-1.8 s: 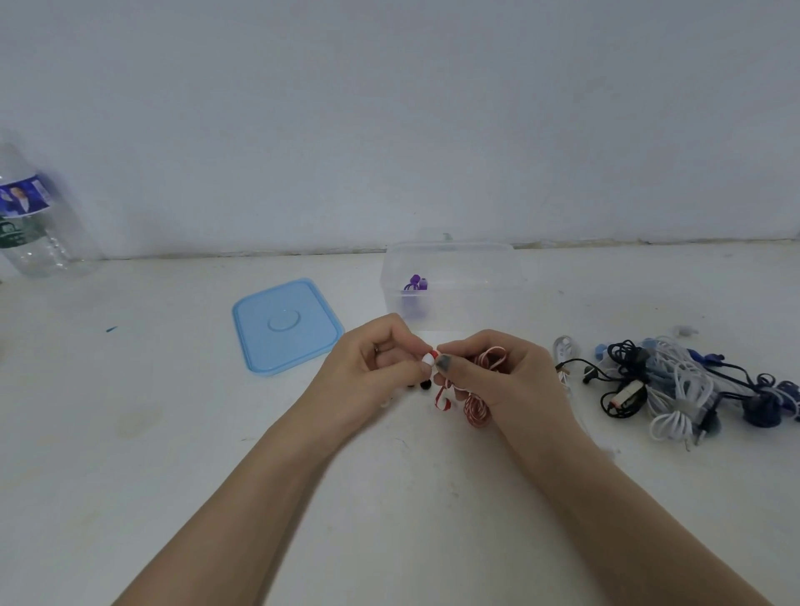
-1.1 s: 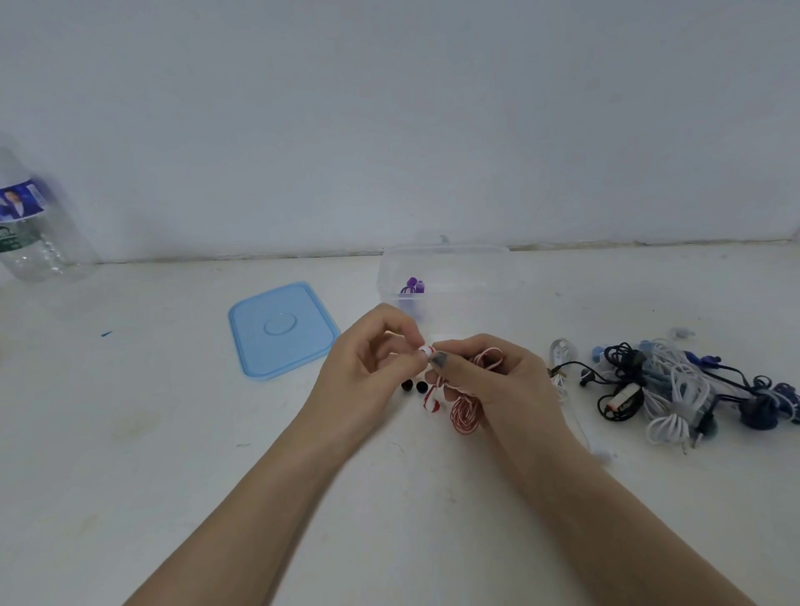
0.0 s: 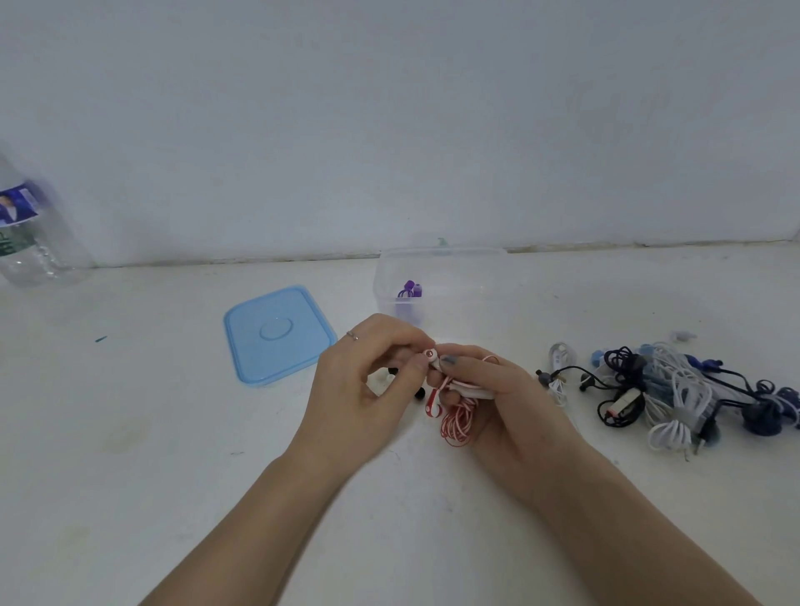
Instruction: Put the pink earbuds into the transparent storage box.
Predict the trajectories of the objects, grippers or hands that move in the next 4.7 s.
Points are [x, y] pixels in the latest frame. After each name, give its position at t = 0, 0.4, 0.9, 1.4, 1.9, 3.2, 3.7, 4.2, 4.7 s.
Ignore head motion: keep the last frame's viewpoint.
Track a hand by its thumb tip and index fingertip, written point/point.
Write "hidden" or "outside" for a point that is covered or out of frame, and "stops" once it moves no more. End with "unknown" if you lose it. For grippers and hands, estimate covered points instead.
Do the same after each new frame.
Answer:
red and white (pink) earbuds: [456, 404] [457, 403] [453, 405] [453, 404] [454, 404] [460, 402] [463, 400] [462, 380] [443, 268]
left hand: [420, 352]/[427, 351] [426, 355]/[421, 354] [426, 353]/[421, 352] [424, 355]/[426, 350] [428, 358]/[422, 358] [420, 364]/[421, 362] [423, 363]/[439, 345] [422, 349]/[434, 335] [391, 226]/[407, 243]
right hand: [442, 368]/[426, 358] [440, 368]/[428, 356] [437, 367]/[422, 354] [437, 367]/[425, 358] [437, 367]/[421, 359] [444, 370]/[436, 349] [449, 370]/[440, 353] [444, 349]/[434, 335] [425, 238]/[428, 241]

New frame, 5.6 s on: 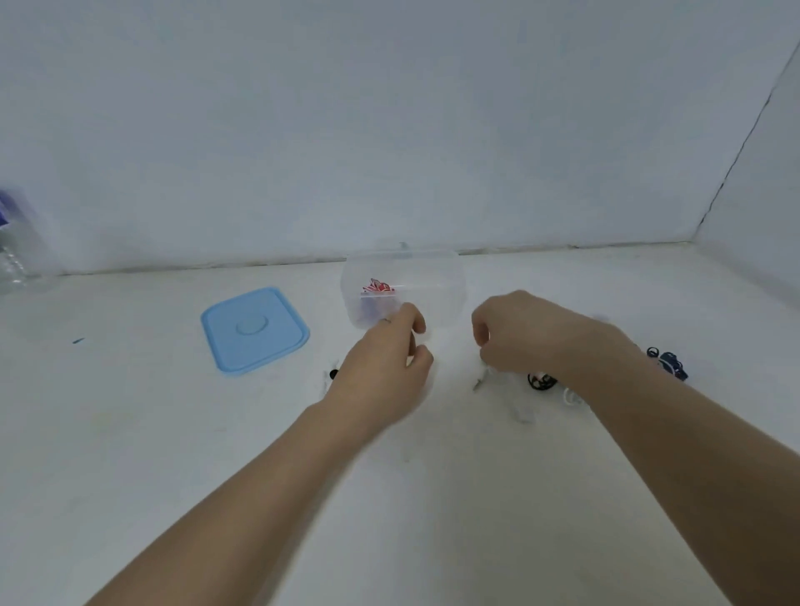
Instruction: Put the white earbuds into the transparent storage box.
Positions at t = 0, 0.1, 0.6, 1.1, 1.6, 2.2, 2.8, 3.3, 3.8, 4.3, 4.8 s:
white earbuds: [484, 376] [477, 384] [444, 336] [415, 329] [428, 327] [421, 335] [414, 344] stops
left hand: [420, 341]/[423, 333] [420, 352]/[425, 343] [410, 347]/[421, 333] [408, 335]/[404, 322] [412, 342]/[403, 330] [402, 333]/[399, 343] [382, 320]/[382, 338] [378, 325]/[392, 336] [378, 322]/[378, 341] [381, 321]/[382, 341] [369, 321]/[380, 340]
right hand: [498, 349]/[489, 346] [485, 362]/[487, 360] [459, 332]/[458, 326] [423, 315]/[408, 314] [429, 327]/[416, 299] [412, 337]/[401, 323] [389, 354]/[390, 339] [400, 351]/[395, 338] [391, 348]/[389, 338] [394, 342]/[387, 331] [398, 342]/[396, 339]

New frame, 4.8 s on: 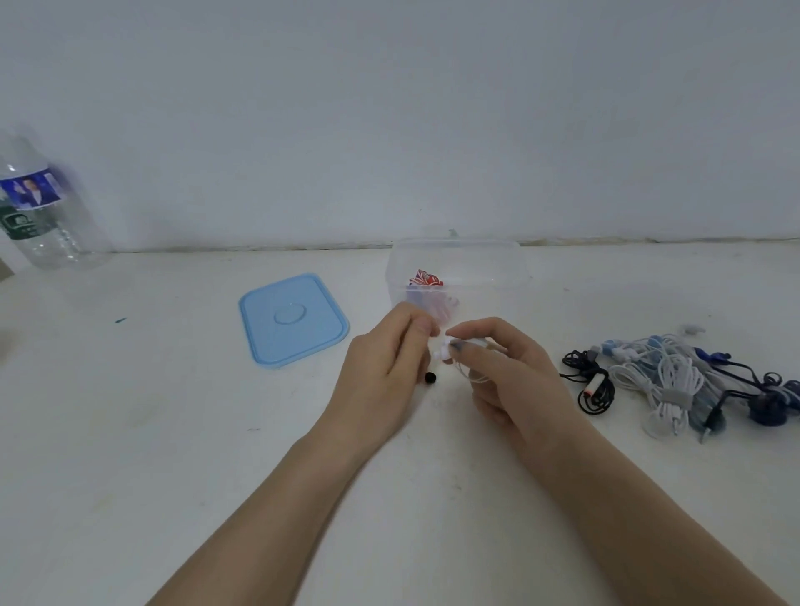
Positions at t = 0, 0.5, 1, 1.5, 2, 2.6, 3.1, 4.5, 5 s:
left hand: [421, 321]/[432, 344] [392, 377]/[398, 367] [391, 375]/[397, 377] [423, 357]/[422, 362] [430, 358]/[430, 360] [434, 360]/[440, 355] [439, 356]/[446, 353] [400, 366]/[412, 355] [404, 360]/[412, 356]
right hand: [453, 348]/[451, 344] [464, 347]/[458, 339] [462, 350]/[454, 337] [452, 358]/[440, 350] [452, 352]/[441, 345] [454, 359]/[443, 345] [450, 361]/[456, 352] [466, 345]/[459, 323] [463, 356]/[458, 343]

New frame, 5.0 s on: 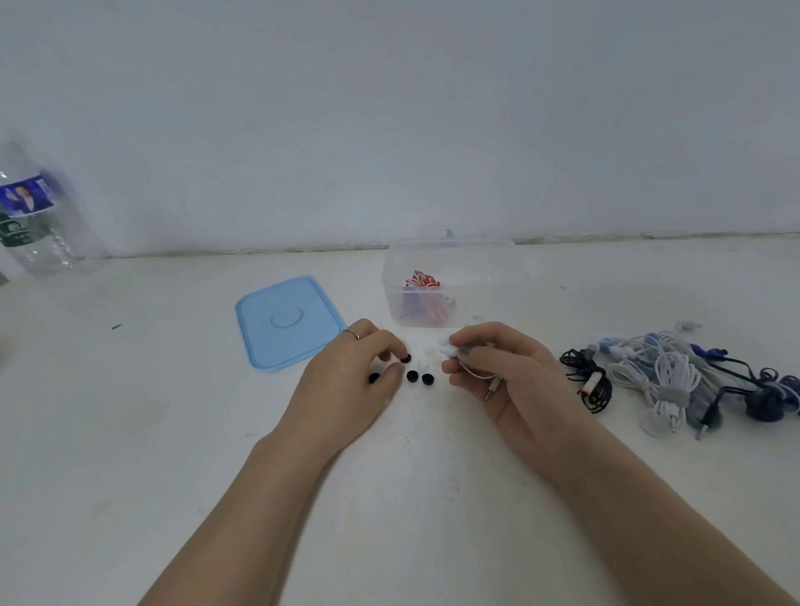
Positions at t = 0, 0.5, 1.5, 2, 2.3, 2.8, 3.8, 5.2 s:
left hand: [401, 363]/[408, 358] [399, 349]/[405, 355] [429, 351]/[443, 347] [435, 355]/[447, 351] [433, 356]/[445, 356] [434, 357]/[446, 357] [429, 345]/[440, 354] [446, 274]/[445, 277]
right hand: [460, 357]/[454, 345] [457, 360]/[455, 349] [451, 354]/[452, 349] [456, 359]/[454, 351] [456, 360]/[452, 353] [454, 361]/[449, 351] [449, 360]/[450, 352] [502, 245]/[483, 251]

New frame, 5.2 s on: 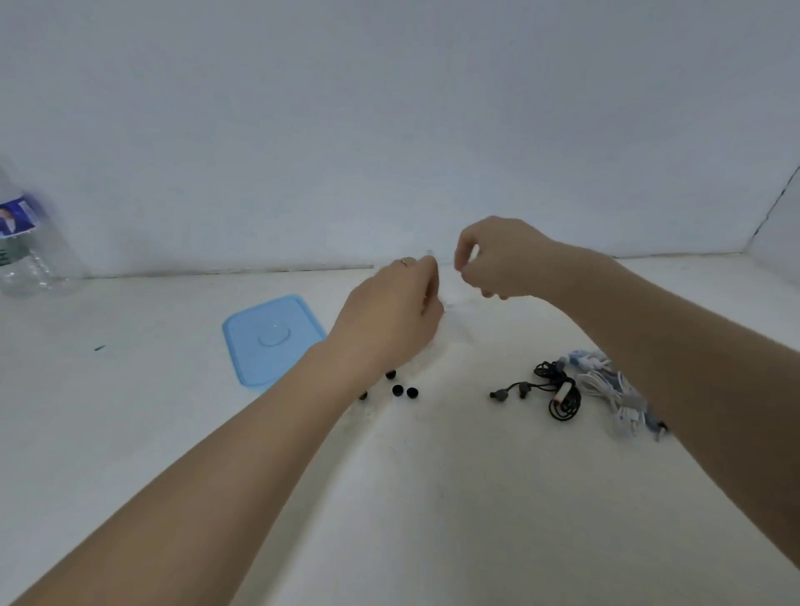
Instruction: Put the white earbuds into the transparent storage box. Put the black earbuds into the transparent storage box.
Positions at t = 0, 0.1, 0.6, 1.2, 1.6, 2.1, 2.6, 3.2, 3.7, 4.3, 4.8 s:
black earbuds: [558, 390] [558, 390] [535, 408] [471, 393] [477, 403] [477, 424] [476, 422] [481, 418] [482, 419] stops
black ear tip: [398, 390] [398, 390] [398, 390] [398, 390] [406, 386] [422, 371] [428, 375] [432, 374] [431, 374] [431, 375] [437, 371]
left hand: [427, 293]/[427, 295] [447, 333]/[447, 337] [421, 385]/[439, 377] [393, 389]/[402, 387] [399, 384]/[400, 387] [420, 376]/[420, 375] [428, 384]/[424, 376] [423, 381]/[436, 375] [428, 381]/[432, 375] [421, 381]/[425, 372] [429, 379]/[429, 368]
right hand: [478, 266]/[461, 271] [500, 320]/[491, 323] [529, 379]/[509, 380] [459, 368]/[441, 357] [455, 382]/[436, 370] [446, 370]/[440, 361] [440, 373]/[436, 369] [445, 371]/[447, 373] stops

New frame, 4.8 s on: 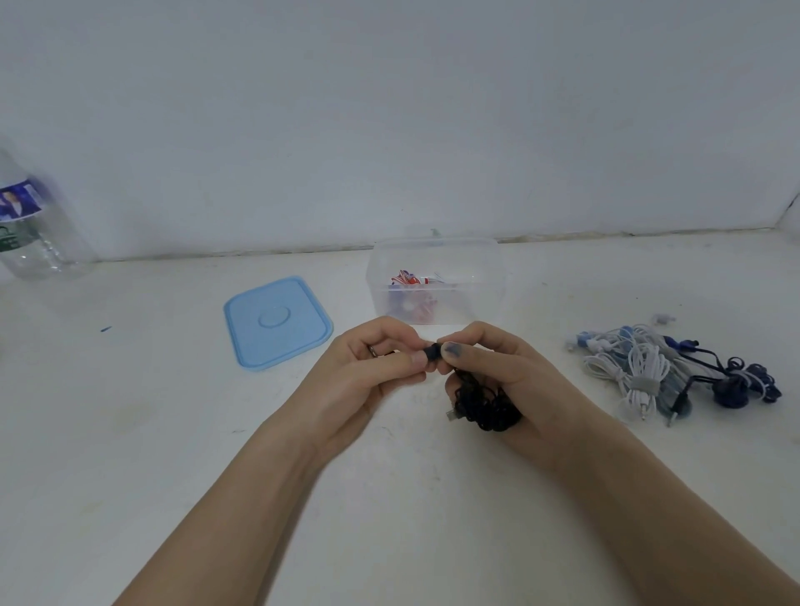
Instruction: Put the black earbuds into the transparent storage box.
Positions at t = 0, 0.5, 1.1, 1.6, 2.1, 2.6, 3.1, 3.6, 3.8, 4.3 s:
black earbuds: [482, 402] [482, 399] [478, 397] [475, 390] [476, 386] [475, 391] [469, 400] [474, 390] stops
black ear tip: [432, 352] [432, 343] [432, 341] [434, 336] [436, 334] [431, 340] [421, 348] [436, 336] [435, 336] [440, 329]
left hand: [425, 360]/[425, 349] [425, 349]/[427, 339] [428, 350]/[427, 339] [430, 333]/[432, 338] [430, 343]/[437, 333] [429, 350]/[419, 347] [417, 348]/[408, 352] [426, 339]/[425, 344] [426, 341]/[430, 344] [441, 336]/[441, 335]
right hand: [444, 354]/[447, 356] [441, 347]/[448, 351] [441, 343]/[448, 347] [442, 337]/[444, 339] [446, 336]/[443, 334] [441, 343]/[450, 345] [431, 351]/[441, 356] [443, 338]/[451, 344] [441, 338]/[451, 345] [448, 332]/[446, 337]

